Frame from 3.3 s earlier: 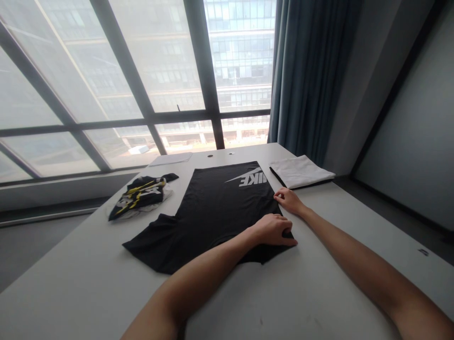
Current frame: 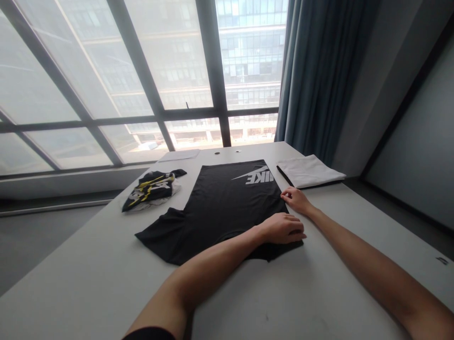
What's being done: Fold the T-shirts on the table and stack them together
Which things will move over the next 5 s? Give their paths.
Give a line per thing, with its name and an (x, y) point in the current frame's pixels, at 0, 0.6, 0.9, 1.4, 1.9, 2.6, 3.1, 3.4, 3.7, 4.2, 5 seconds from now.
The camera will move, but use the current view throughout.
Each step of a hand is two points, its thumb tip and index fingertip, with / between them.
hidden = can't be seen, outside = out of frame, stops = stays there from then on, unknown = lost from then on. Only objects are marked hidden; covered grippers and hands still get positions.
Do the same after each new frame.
left hand: (306, 238)/(300, 236) (294, 222)/(288, 205) (295, 221)/(285, 204) (296, 221)/(285, 205) (283, 218)/(275, 203) (282, 220)/(276, 204) (271, 208)/(270, 195) (221, 208)/(222, 197) (165, 226)/(168, 216) (150, 231)/(144, 230) (193, 207)/(196, 205)
right hand: (282, 195)/(281, 197) (282, 195)/(281, 197) (282, 196)/(281, 197) (282, 196)/(281, 197) (281, 193)/(282, 199) (281, 196)/(281, 198) (281, 194)/(281, 199) (278, 195)/(275, 194) (251, 205)/(247, 202) (201, 229)/(197, 225) (203, 200)/(205, 201)

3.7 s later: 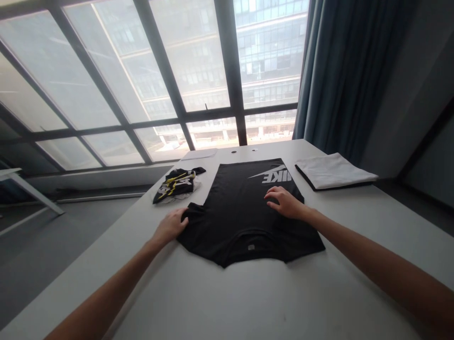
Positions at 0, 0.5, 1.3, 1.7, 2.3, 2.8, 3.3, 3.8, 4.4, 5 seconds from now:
left hand: (188, 217)/(190, 209) (175, 221)/(170, 220) (212, 202)/(215, 200) (210, 219)/(214, 208) (190, 212)/(200, 203) (204, 203)/(211, 198) (208, 203)/(207, 204) (217, 209)/(222, 202) (223, 212)/(223, 199) (225, 221)/(224, 206)
right hand: (268, 203)/(264, 200) (219, 223)/(216, 219) (221, 196)/(223, 198) (217, 209)/(219, 197) (220, 211)/(221, 207) (214, 233)/(217, 226) (213, 256)/(213, 238) (212, 255)/(213, 246) (215, 257)/(215, 249) (272, 202)/(270, 194)

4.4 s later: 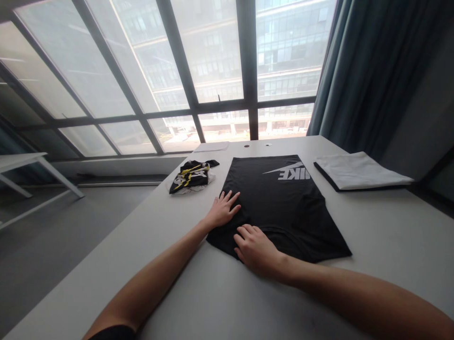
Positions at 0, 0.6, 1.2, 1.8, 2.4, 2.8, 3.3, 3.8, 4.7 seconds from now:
left hand: (240, 206)/(239, 193) (243, 215)/(241, 200) (243, 211)/(236, 197) (222, 194)/(222, 187) (229, 207)/(232, 197) (235, 211)/(237, 200) (241, 220)/(244, 204) (244, 221)/(244, 205) (241, 215)/(239, 200)
right hand: (235, 250)/(235, 242) (293, 199)/(290, 191) (297, 200)/(300, 191) (303, 199)/(303, 190) (303, 201)/(299, 191) (310, 195)/(301, 186) (307, 200)/(302, 192) (306, 203)/(302, 195) (304, 200)/(303, 191)

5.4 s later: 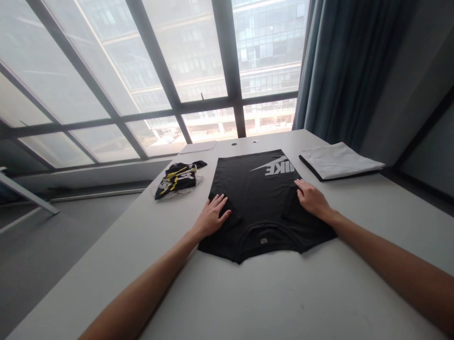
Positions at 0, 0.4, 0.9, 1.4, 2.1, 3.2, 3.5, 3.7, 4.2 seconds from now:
black Nike T-shirt: (257, 196) (257, 196) (257, 196) (257, 196) (258, 197) (258, 194) (257, 194) (258, 194) (264, 209)
left hand: (230, 211)/(228, 198) (222, 206)/(222, 196) (231, 211)/(230, 198) (231, 211)/(230, 198) (222, 263)/(224, 250) (216, 226)/(218, 221) (217, 219)/(217, 219) (216, 224)/(217, 223) (207, 244)/(208, 245)
right hand: (297, 190)/(293, 181) (293, 192)/(290, 185) (291, 195)/(288, 188) (292, 194)/(288, 188) (305, 226)/(301, 226) (312, 213)/(308, 214) (308, 206)/(305, 208) (312, 213)/(306, 213) (329, 225)/(321, 224)

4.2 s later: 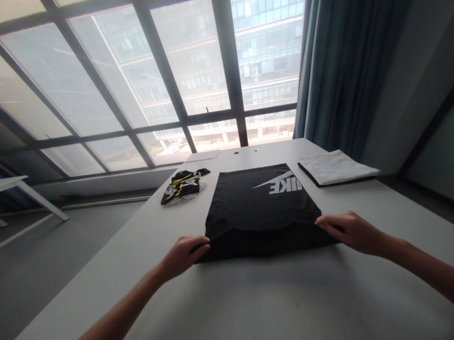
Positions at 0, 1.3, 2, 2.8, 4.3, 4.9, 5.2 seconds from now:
black Nike T-shirt: (261, 212) (258, 197) stops
left hand: (208, 246)/(209, 247) (227, 198)/(225, 201) (227, 193)/(226, 194) (214, 218)/(212, 213) (221, 195)/(218, 195) (243, 208)/(241, 198) (239, 203)/(236, 196)
right hand: (321, 227)/(315, 227) (287, 188)/(289, 190) (287, 182)/(288, 184) (310, 203)/(309, 199) (293, 182)/(294, 183) (281, 199)/(283, 191) (287, 195)/(288, 189)

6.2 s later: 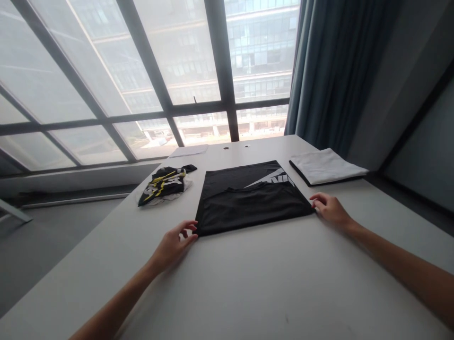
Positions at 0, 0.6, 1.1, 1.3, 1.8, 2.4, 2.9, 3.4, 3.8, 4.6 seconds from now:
black Nike T-shirt: (248, 196) (249, 197) (250, 203) (251, 203) (254, 203) (254, 221) stops
left hand: (197, 234)/(197, 224) (197, 236)/(200, 227) (206, 221)/(207, 218) (226, 209)/(228, 201) (227, 213)/(228, 201) (222, 229)/(224, 213) (227, 233)/(229, 215) (226, 236)/(229, 217) (226, 237)/(231, 219) (231, 246)/(237, 227)
right hand: (315, 201)/(310, 201) (311, 209)/(307, 204) (298, 202)/(292, 200) (282, 201)/(276, 192) (282, 205)/(280, 195) (290, 216)/(284, 203) (291, 220)/(284, 207) (276, 232)/(266, 213) (254, 254)/(245, 225) (288, 234)/(284, 213)

